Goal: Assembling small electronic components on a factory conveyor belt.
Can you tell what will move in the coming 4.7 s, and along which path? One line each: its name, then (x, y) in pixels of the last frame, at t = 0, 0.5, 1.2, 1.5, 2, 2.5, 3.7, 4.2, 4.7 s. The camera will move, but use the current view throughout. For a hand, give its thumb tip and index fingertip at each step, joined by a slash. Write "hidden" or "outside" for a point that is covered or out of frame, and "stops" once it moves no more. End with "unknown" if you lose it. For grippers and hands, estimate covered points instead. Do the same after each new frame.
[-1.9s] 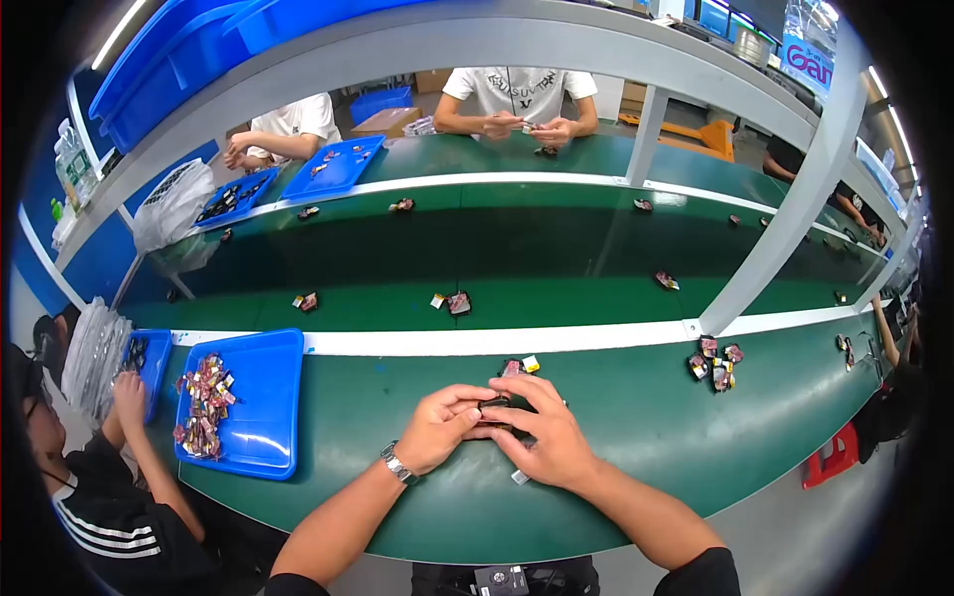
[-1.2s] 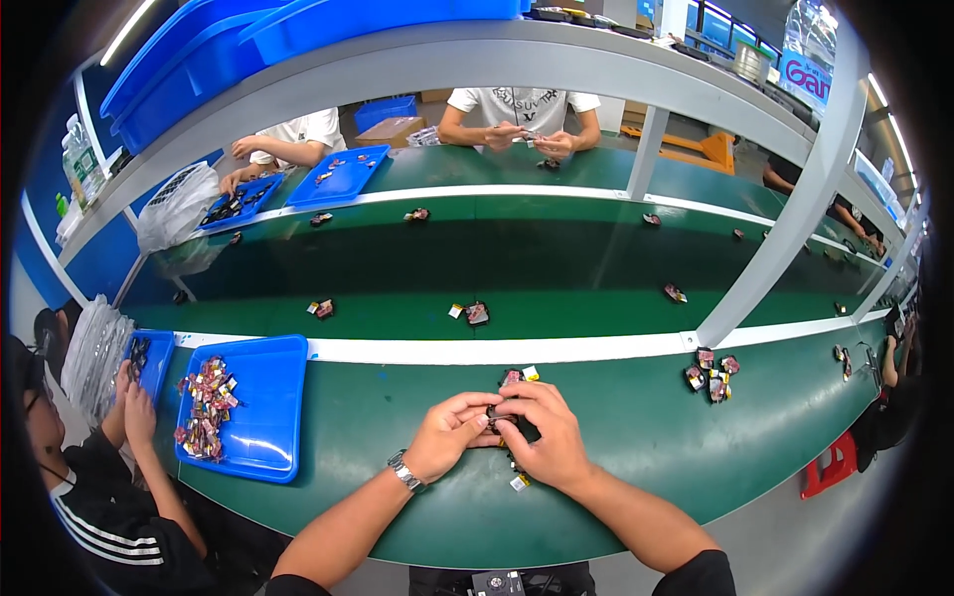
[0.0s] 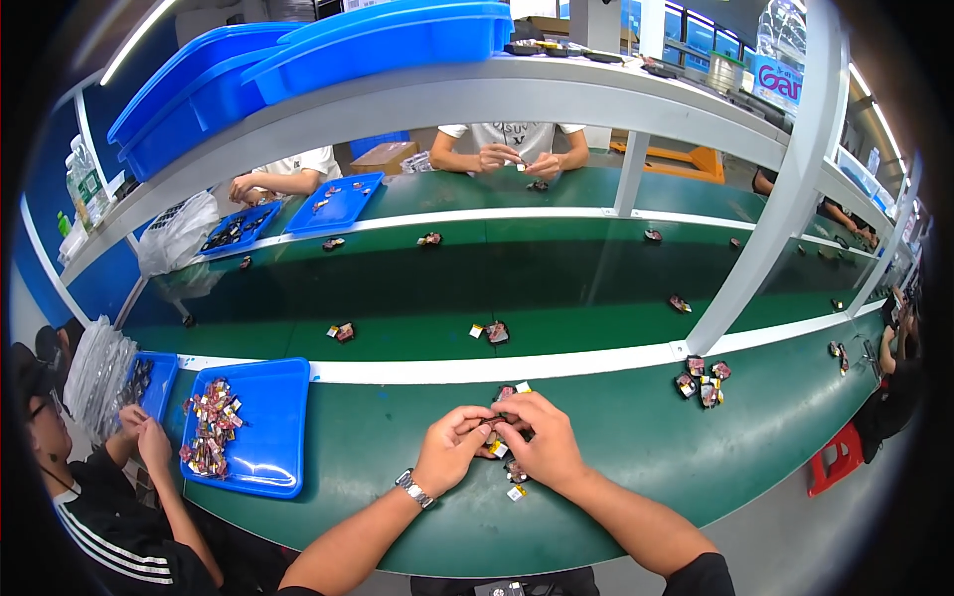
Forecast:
black module with red circuit board and battery: (493, 426) (585, 313) (577, 318) stops
black module with red circuit board and battery: (495, 332) (495, 332) (486, 427) (486, 423) (492, 417) (495, 416) (497, 422) (498, 420) (489, 419)
left hand: (487, 428)/(492, 413) (457, 384)/(461, 380) (473, 404)/(494, 411) (477, 420)/(491, 410) (482, 426)/(493, 407) (491, 437)/(497, 407) (478, 424)/(491, 411) stops
right hand: (500, 426)/(498, 412) (577, 311)/(585, 302) (511, 440)/(502, 401) (505, 452)/(493, 431) (500, 440)/(496, 422) (503, 434)/(502, 423) (492, 436)/(488, 423) (494, 435)/(486, 422) (499, 431)/(495, 418)

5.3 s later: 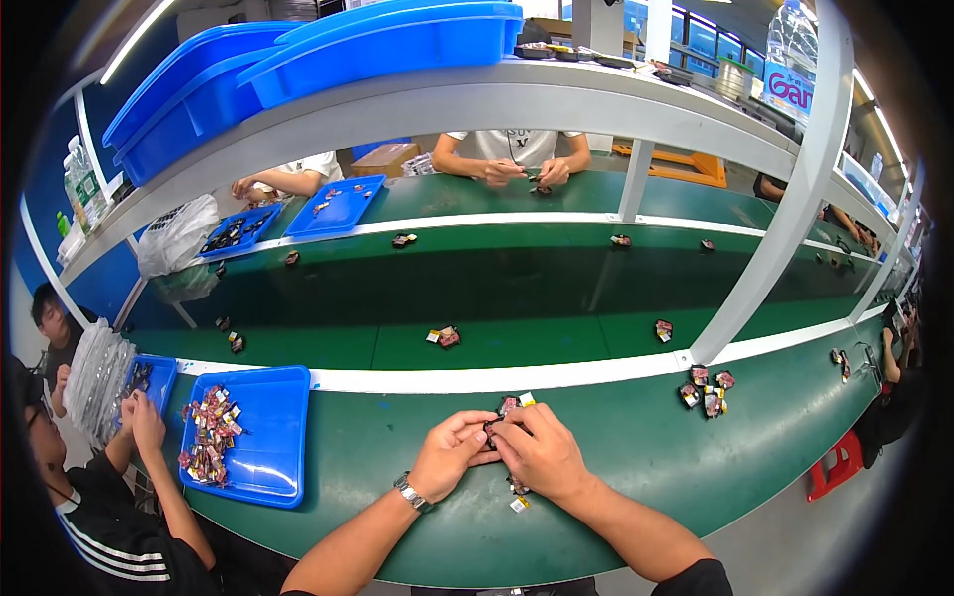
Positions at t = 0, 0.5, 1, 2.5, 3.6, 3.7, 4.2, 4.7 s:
black module with red circuit board and battery: (493, 435) (501, 436) (564, 337) (614, 343) stops
black module with red circuit board and battery: (447, 337) (447, 337) (447, 337) (487, 438) stops
right hand: (502, 440)/(500, 430) (502, 429)/(508, 419) (570, 328)/(575, 325) (497, 448)/(490, 433) stops

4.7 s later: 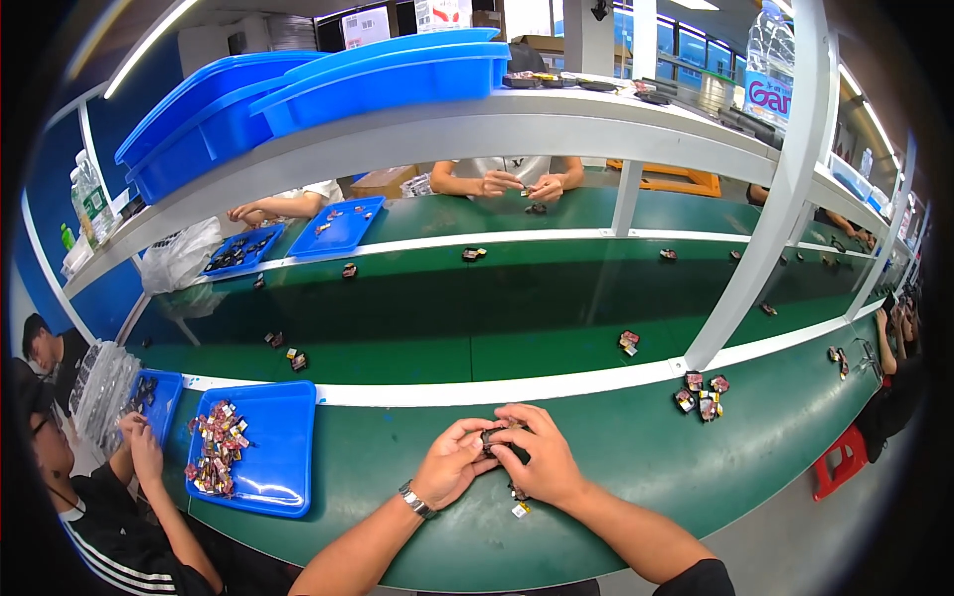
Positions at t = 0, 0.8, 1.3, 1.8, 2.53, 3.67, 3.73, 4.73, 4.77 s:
black module with red circuit board and battery: (496, 441) (490, 440) (488, 436) (487, 431) (491, 443) (572, 330) (570, 330) (607, 330) (607, 330)
black module with red circuit board and battery: (298, 361) (298, 361) (298, 361) (298, 361) (298, 361) (298, 361) (298, 361) (349, 362) (351, 360)
left hand: (479, 439)/(490, 424) (480, 439)/(489, 423) (474, 435)/(480, 420) (477, 433)/(484, 413) (476, 437)/(483, 421) (476, 428)/(482, 419) (475, 429)/(482, 421) (423, 412)/(420, 413) (423, 410)/(420, 411)
right hand: (499, 449)/(493, 437) (499, 443)/(496, 436) (492, 448)/(490, 433) (490, 450)/(490, 426) (490, 444)/(494, 430) (569, 326)/(578, 321) (570, 330)/(580, 320) (380, 372)/(396, 346) (385, 369)/(400, 344)

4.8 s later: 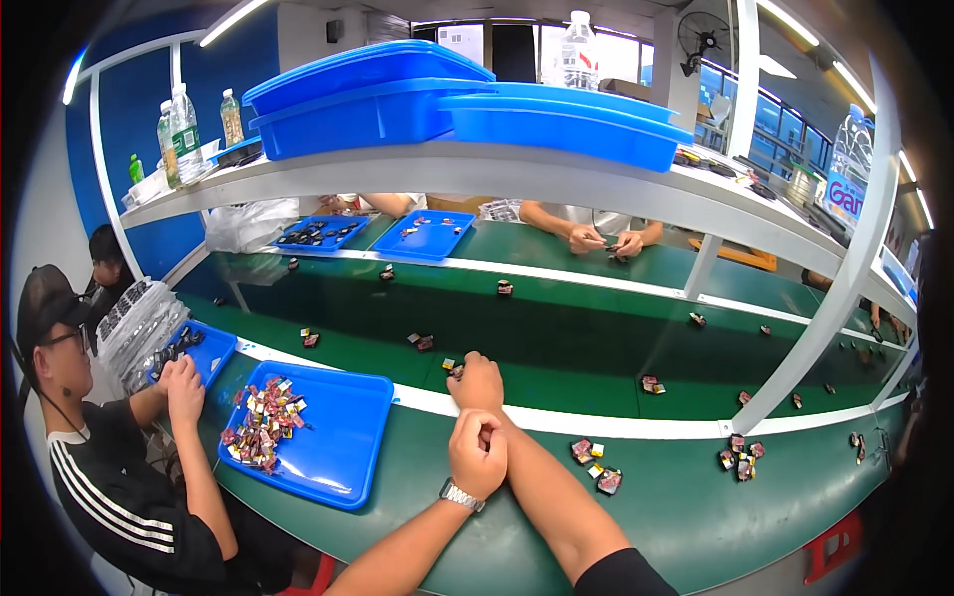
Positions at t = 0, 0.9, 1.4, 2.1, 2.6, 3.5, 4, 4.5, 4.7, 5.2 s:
black module with red circuit board and battery: (456, 370) (588, 468) (590, 462) (590, 467) (590, 466) (584, 468) (580, 463) (573, 464) (572, 467) (606, 408)
left hand: (494, 429)/(492, 428) (543, 463)/(556, 454) (550, 473)/(561, 456) (545, 468)/(557, 459) (547, 469)/(555, 459) (542, 469)/(551, 457) (545, 465)/(553, 452) (546, 466)/(554, 454) (548, 468)/(555, 455) (534, 447)/(537, 428)
right hand: (450, 384)/(469, 362) (567, 485)/(563, 462) (563, 480)/(565, 473) (560, 482)/(562, 474) (557, 482)/(556, 469) (556, 484)/(553, 469) (564, 474)/(568, 465) (561, 474)/(565, 466) (560, 476)/(564, 468) (589, 417)/(598, 399)

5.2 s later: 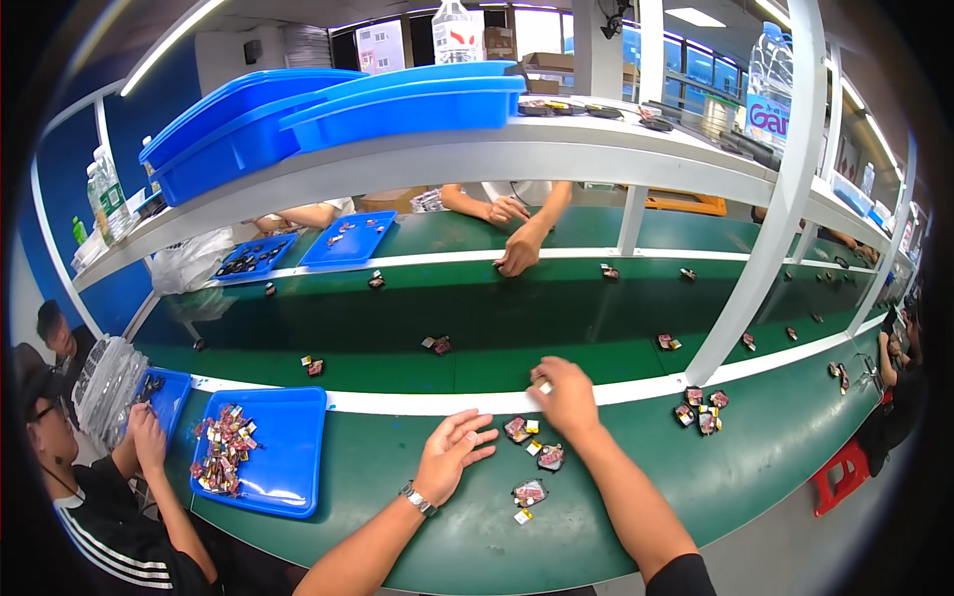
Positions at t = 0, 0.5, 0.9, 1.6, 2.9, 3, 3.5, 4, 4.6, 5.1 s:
black module with red circuit board and battery: (543, 383) (613, 356) stops
black module with red circuit board and battery: (440, 346) (440, 346) (431, 352) (492, 445) (503, 446) (502, 447) (504, 449) (506, 442) (506, 443) (515, 445)
left hand: (472, 433)/(476, 413) (462, 430)/(464, 423) (456, 423)/(462, 418) (484, 447)/(496, 435) (490, 459)/(498, 437) (487, 458)/(493, 442) (491, 456)/(497, 443) (482, 449)/(493, 437) stops
right hand: (532, 394)/(539, 374) (453, 361)/(478, 334) (462, 365)/(477, 334) (511, 462)/(503, 446) (507, 463)/(501, 456) stops

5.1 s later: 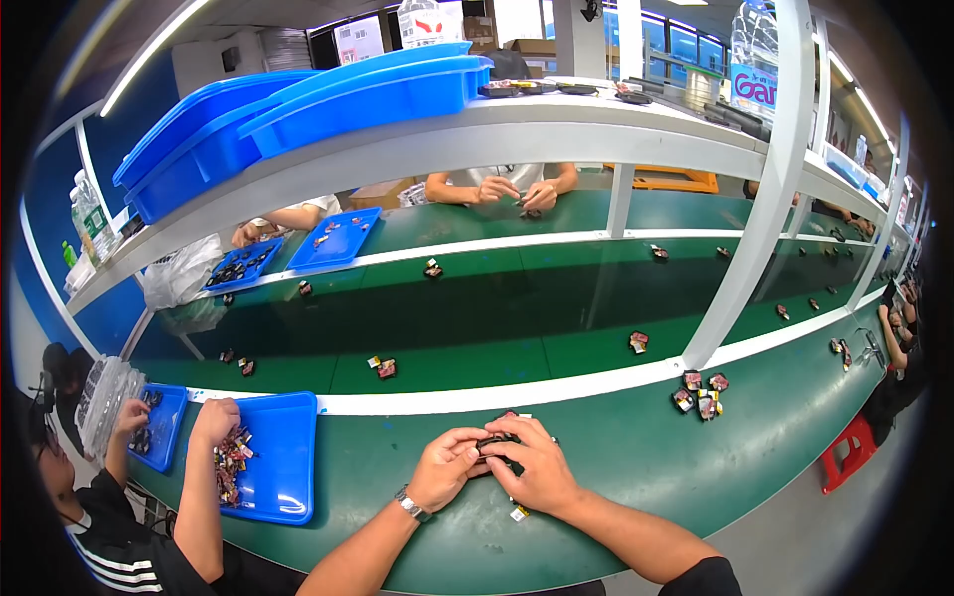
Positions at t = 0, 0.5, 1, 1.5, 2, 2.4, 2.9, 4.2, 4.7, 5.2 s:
black module with red circuit board and battery: (495, 447) (493, 445) (490, 446) (491, 446) (496, 448) (492, 451) (493, 452) (494, 453) (498, 453) (513, 415)
right hand: (494, 461)/(488, 449) (494, 458)/(488, 444) (496, 457)/(494, 445) (495, 453)/(494, 440) (498, 451)/(499, 436) (500, 451)/(503, 441) (511, 462)/(502, 448) (502, 455)/(501, 442) (498, 451)/(501, 439) (527, 402)/(529, 396)

